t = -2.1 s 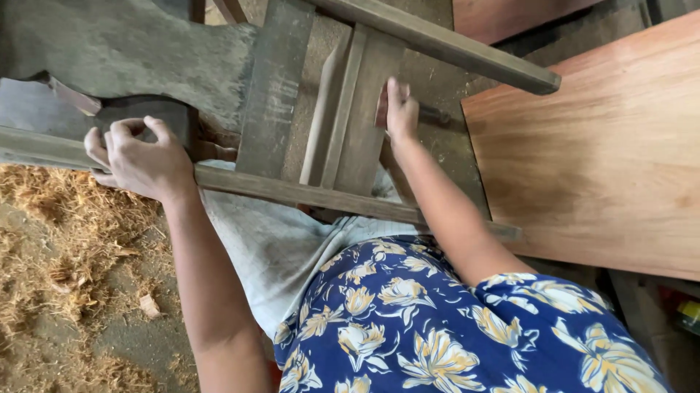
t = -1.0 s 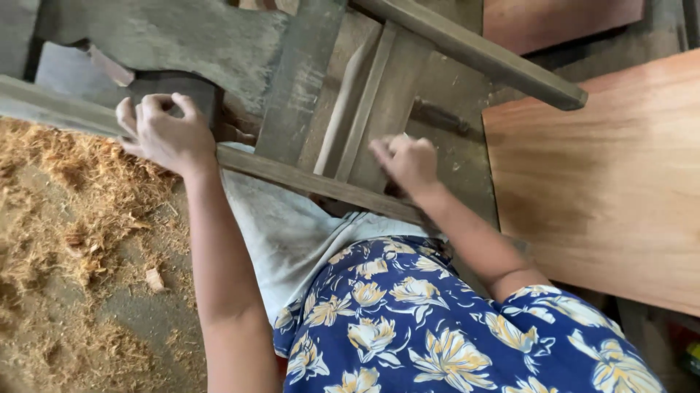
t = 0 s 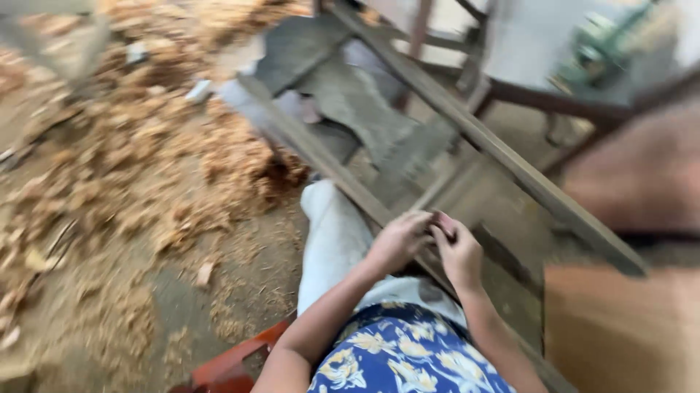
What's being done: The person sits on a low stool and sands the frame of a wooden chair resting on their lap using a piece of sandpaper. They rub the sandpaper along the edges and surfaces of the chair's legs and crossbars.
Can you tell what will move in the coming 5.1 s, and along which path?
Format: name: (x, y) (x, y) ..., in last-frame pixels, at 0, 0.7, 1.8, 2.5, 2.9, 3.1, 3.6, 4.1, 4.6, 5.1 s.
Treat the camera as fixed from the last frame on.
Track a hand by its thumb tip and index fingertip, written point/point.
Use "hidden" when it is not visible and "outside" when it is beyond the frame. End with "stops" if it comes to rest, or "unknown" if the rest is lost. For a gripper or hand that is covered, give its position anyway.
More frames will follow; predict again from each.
dark wooden chair back frame: (413, 158) (413, 158) (413, 158) (413, 158) (413, 158) (413, 158) (410, 152) (404, 149) (405, 150) (406, 144)
folded reddish-brown sandpaper: (440, 225) (428, 226) (420, 229) (422, 228) (424, 231) (431, 229) (447, 232) (447, 218) (452, 199) (447, 193)
left hand: (438, 238)/(436, 212) (437, 235)/(426, 214) (427, 229)/(419, 227) (424, 227)/(419, 225) (424, 226)/(420, 227) (423, 218)/(420, 219) (375, 153)/(364, 145) (374, 151)/(362, 150) stops
right hand: (430, 227)/(441, 223) (432, 243)/(428, 237) (417, 243)/(424, 229) (416, 239)/(421, 241) (418, 238)/(419, 237) (431, 231)/(432, 226) (445, 222)/(453, 223) (455, 198)/(457, 202) (464, 184)/(460, 183) (460, 180)/(456, 181)

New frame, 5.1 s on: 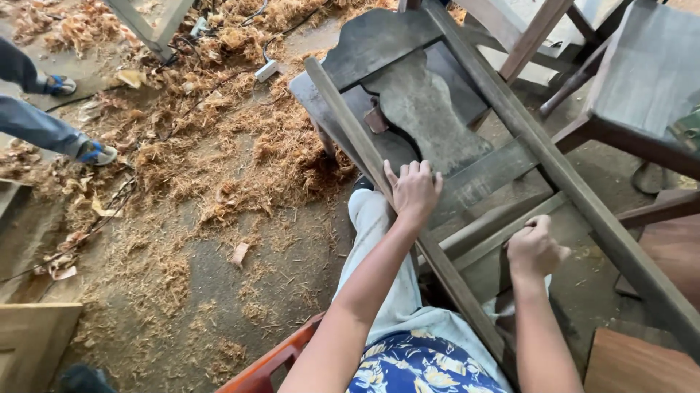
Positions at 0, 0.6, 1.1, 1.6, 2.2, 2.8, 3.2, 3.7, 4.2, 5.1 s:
folded reddish-brown sandpaper: (514, 240) (529, 233) (527, 233) (524, 233) (522, 234) (523, 225) (514, 239) (500, 250) (485, 255) (483, 260)
right hand: (534, 230)/(528, 230) (544, 218)/(541, 223) (542, 222)/(538, 218) (540, 219)/(534, 217) (538, 221)/(531, 220) (538, 213)/(537, 213) (524, 224)/(525, 224) (508, 236)/(509, 236) (489, 244)/(492, 245) (492, 247)/(494, 250)

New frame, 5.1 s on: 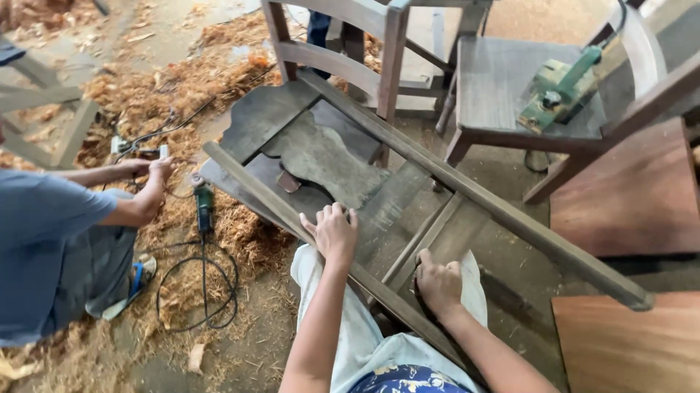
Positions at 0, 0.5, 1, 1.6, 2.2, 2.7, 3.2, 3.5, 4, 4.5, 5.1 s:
dark wooden chair back frame: (387, 204) (388, 203) (389, 210) (388, 208) (388, 209) (391, 208) (387, 213) (385, 215) (383, 221) stops
folded reddish-brown sandpaper: (421, 275) (422, 267) (424, 267) (435, 250) (412, 281) (421, 268) (416, 275) (440, 240) (435, 249) (432, 246) (440, 276)
right hand: (424, 261)/(426, 262) (418, 251)/(423, 250) (423, 249)/(426, 247) (437, 240)/(434, 247) (412, 266)/(411, 256) (418, 258)/(422, 262) (418, 263)/(420, 261) (448, 224)/(445, 222) (418, 249)/(427, 250) (414, 241)/(418, 245) (427, 266)/(430, 272)

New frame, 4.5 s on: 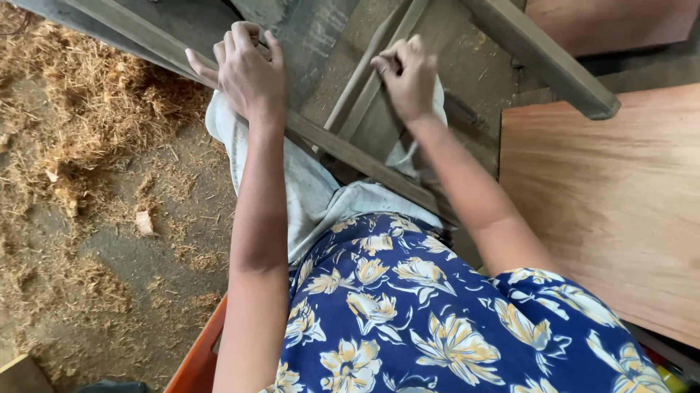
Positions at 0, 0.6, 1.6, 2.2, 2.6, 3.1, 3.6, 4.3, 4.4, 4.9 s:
dark wooden chair back frame: (319, 33) (316, 36) (312, 30) (315, 38) (314, 39) (307, 41) (310, 43) (316, 33) (316, 36) (316, 27)
folded reddish-brown sandpaper: (393, 66) (404, 109) (415, 89) (387, 147) (377, 140) (391, 144) (393, 147) (393, 101) (417, 62) (419, 54)
left hand: (267, 30)/(256, 31) (264, 29)/(253, 28) (265, 29)/(259, 30) (262, 25)/(255, 28) (263, 27)/(255, 24) (231, 33)/(214, 15) (245, 34)/(228, 18) (248, 34)/(240, 24) (248, 33)/(241, 22) (252, 29)/(240, 20)
right hand: (369, 61)/(374, 66) (387, 97)/(391, 104) (391, 91)/(406, 95) (368, 147)/(377, 150) (361, 141)/(367, 142) (367, 147)/(377, 144) (367, 146)/(381, 144) (384, 85)/(389, 96) (405, 50)/(410, 60) (401, 47)/(409, 55)

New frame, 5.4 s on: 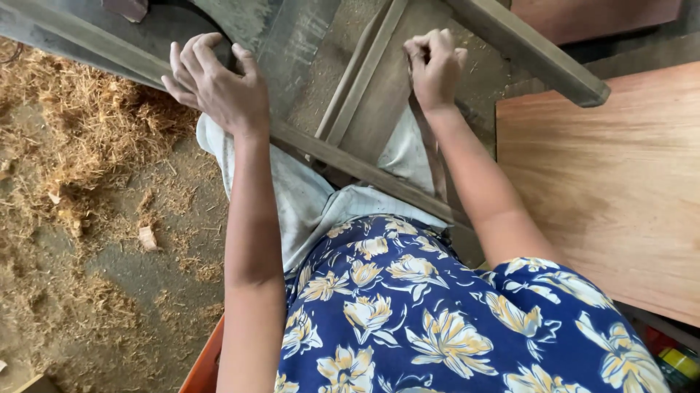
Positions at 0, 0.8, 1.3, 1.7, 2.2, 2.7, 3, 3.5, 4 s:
dark wooden chair back frame: (297, 44) (299, 36) (297, 42) (302, 36) (295, 48) (294, 45) (296, 51) (287, 48) (304, 9)
folded reddish-brown sandpaper: (420, 56) (371, 120) (364, 99) (345, 117) (345, 122) (367, 102) (347, 122) (388, 166) (267, 83)
left hand: (235, 49)/(221, 42) (237, 49)/(221, 41) (237, 49)/(220, 41) (235, 49)/(211, 40) (238, 48)/(213, 39) (237, 49)/(214, 38) (228, 50)/(206, 41) (235, 49)/(206, 41) (236, 58)/(223, 51)
right hand: (403, 44)/(409, 54) (358, 109)/(369, 110) (362, 86)/(358, 80) (338, 104)/(345, 102) (337, 105)/(348, 106) (354, 89)/(365, 90) (344, 99)/(337, 93) (385, 159)/(381, 155) (263, 71)/(260, 50)

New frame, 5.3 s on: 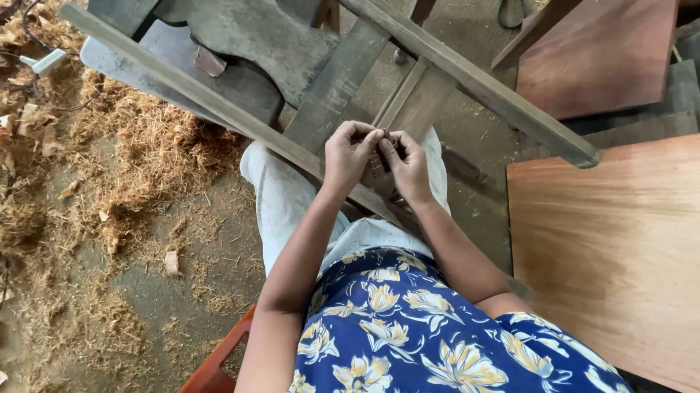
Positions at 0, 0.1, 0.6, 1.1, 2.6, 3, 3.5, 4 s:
folded reddish-brown sandpaper: (378, 156) (378, 154) (390, 163) (382, 168) (364, 149) (362, 149) (372, 148) (370, 157)
left hand: (381, 131)/(376, 129) (378, 132)/(374, 130) (389, 155)/(388, 149) (384, 151)/(381, 145) (355, 136)/(354, 133) (351, 133)/(353, 133) (367, 145)/(363, 135) (376, 161)/(373, 154)
right hand: (383, 138)/(382, 141) (390, 135)/(385, 142) (396, 137)/(391, 156) (389, 139)/(384, 163) (367, 154)/(376, 151) (374, 152)/(389, 151) (384, 149)/(400, 140) (371, 156)/(375, 139)

